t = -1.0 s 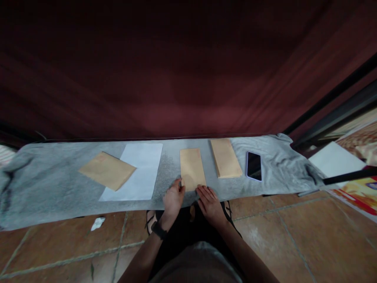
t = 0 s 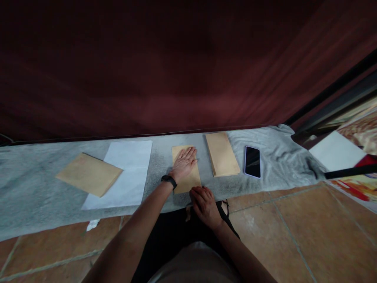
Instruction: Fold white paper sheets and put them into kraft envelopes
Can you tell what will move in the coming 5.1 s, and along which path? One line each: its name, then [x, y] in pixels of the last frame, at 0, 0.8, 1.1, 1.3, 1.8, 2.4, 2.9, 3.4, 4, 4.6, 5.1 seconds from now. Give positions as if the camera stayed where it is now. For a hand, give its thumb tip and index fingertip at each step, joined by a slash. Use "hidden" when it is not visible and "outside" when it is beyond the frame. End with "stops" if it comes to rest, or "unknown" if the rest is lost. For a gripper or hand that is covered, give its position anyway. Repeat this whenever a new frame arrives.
left hand: [196, 161]/[197, 151] [197, 192]/[201, 180] [196, 201]/[201, 186] [196, 205]/[200, 188] [193, 209]/[197, 191] [184, 209]/[184, 193] [181, 208]/[183, 193] stops
right hand: [196, 203]/[190, 192] [199, 204]/[193, 199] [199, 204]/[193, 202] [199, 204]/[193, 201] [198, 203]/[191, 197] [194, 203]/[192, 189] [188, 204]/[185, 189] [187, 188]/[188, 174] [186, 165]/[191, 153] [178, 171]/[174, 163] [182, 160]/[183, 150]

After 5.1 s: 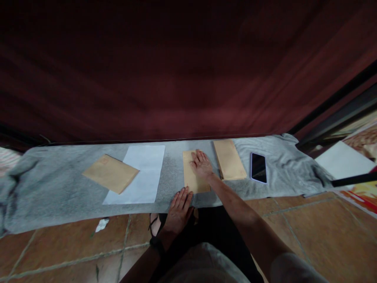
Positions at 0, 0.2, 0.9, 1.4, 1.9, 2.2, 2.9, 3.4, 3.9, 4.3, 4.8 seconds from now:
left hand: [190, 207]/[193, 193] [190, 207]/[193, 192] [198, 197]/[198, 186] [207, 169]/[205, 159] [204, 186]/[206, 173] [199, 206]/[201, 189] [193, 209]/[194, 193] [201, 209]/[203, 192] [202, 212]/[201, 194] [202, 213]/[200, 194] [202, 210]/[200, 193]
right hand: [192, 163]/[193, 154] [194, 167]/[198, 157] [205, 203]/[201, 191] [205, 202]/[200, 191] [206, 202]/[201, 191] [206, 202]/[202, 191] [209, 202]/[207, 190] [210, 200]/[205, 191] [210, 201]/[206, 191] [210, 189]/[209, 187] [207, 186]/[209, 185]

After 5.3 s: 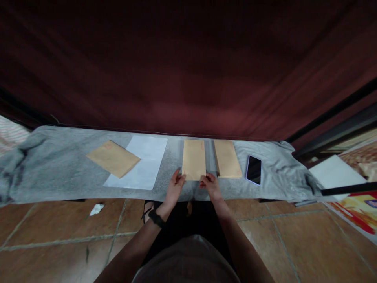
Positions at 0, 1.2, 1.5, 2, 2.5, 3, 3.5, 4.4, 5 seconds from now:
kraft envelope: [194, 160] [193, 163] [193, 163] [192, 163] [193, 163] [199, 163] [217, 153] [229, 158] [228, 159]
right hand: [202, 175]/[203, 177] [196, 170]/[198, 161] [197, 162]/[201, 154] [194, 164]/[198, 155] [200, 164]/[202, 157] [201, 180]/[197, 183] [220, 172]/[219, 177] [234, 173]/[232, 178] [216, 183]/[214, 183]

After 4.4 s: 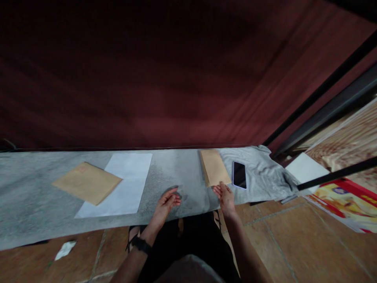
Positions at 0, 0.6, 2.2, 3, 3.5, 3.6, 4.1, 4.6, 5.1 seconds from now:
white paper sheet: [123, 185] [123, 184] [175, 178] stops
left hand: [176, 196]/[177, 191] [145, 205]/[141, 195] [155, 201]/[150, 193] [157, 202]/[156, 192] [157, 204]/[159, 194] [158, 204]/[159, 194] [172, 194]/[175, 181] [171, 193]/[172, 180] [164, 194]/[159, 183]
right hand: [220, 181]/[220, 186] [205, 194]/[203, 195] [191, 186]/[190, 187] [191, 185]/[190, 184] [193, 187]/[193, 178] [189, 189]/[188, 179] [176, 192]/[174, 182] [175, 192]/[177, 181] [183, 192]/[187, 180]

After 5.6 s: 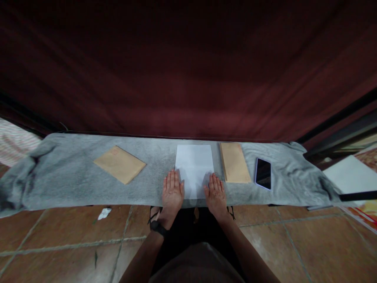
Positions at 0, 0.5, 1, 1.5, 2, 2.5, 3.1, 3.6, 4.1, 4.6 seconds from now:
left hand: [182, 184]/[177, 171] [191, 189]/[194, 176] [190, 190]/[187, 177] [189, 182]/[188, 170] [192, 180]/[190, 168] [189, 173]/[187, 162] [191, 168]/[189, 159] [184, 167]/[179, 158] [192, 158]/[192, 150] [190, 155]/[187, 147]
right hand: [205, 187]/[210, 176] [194, 187]/[195, 176] [201, 189]/[203, 176] [201, 182]/[203, 171] [197, 179]/[198, 168] [200, 171]/[202, 162] [196, 167]/[198, 158] [202, 166]/[208, 157] [194, 157]/[194, 151] [195, 154]/[197, 148]

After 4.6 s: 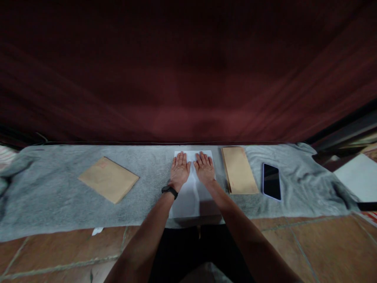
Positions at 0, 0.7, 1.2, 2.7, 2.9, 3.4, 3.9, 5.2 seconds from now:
white paper sheet: [193, 182] [194, 182] [194, 181] [194, 184] [193, 189] [193, 191] [193, 187] [193, 179]
left hand: [189, 164]/[185, 155] [183, 163]/[178, 154] [189, 164]/[186, 155] [175, 217]/[184, 207] [173, 225]/[185, 215] [171, 221]/[175, 216] [172, 210]/[172, 209] [173, 182]/[171, 185]
right hand: [195, 163]/[197, 155] [202, 161]/[207, 153] [196, 162]/[198, 154] [211, 217]/[206, 204] [216, 220]/[207, 213] [217, 215]/[213, 211] [217, 201]/[214, 202] [212, 177]/[215, 179]

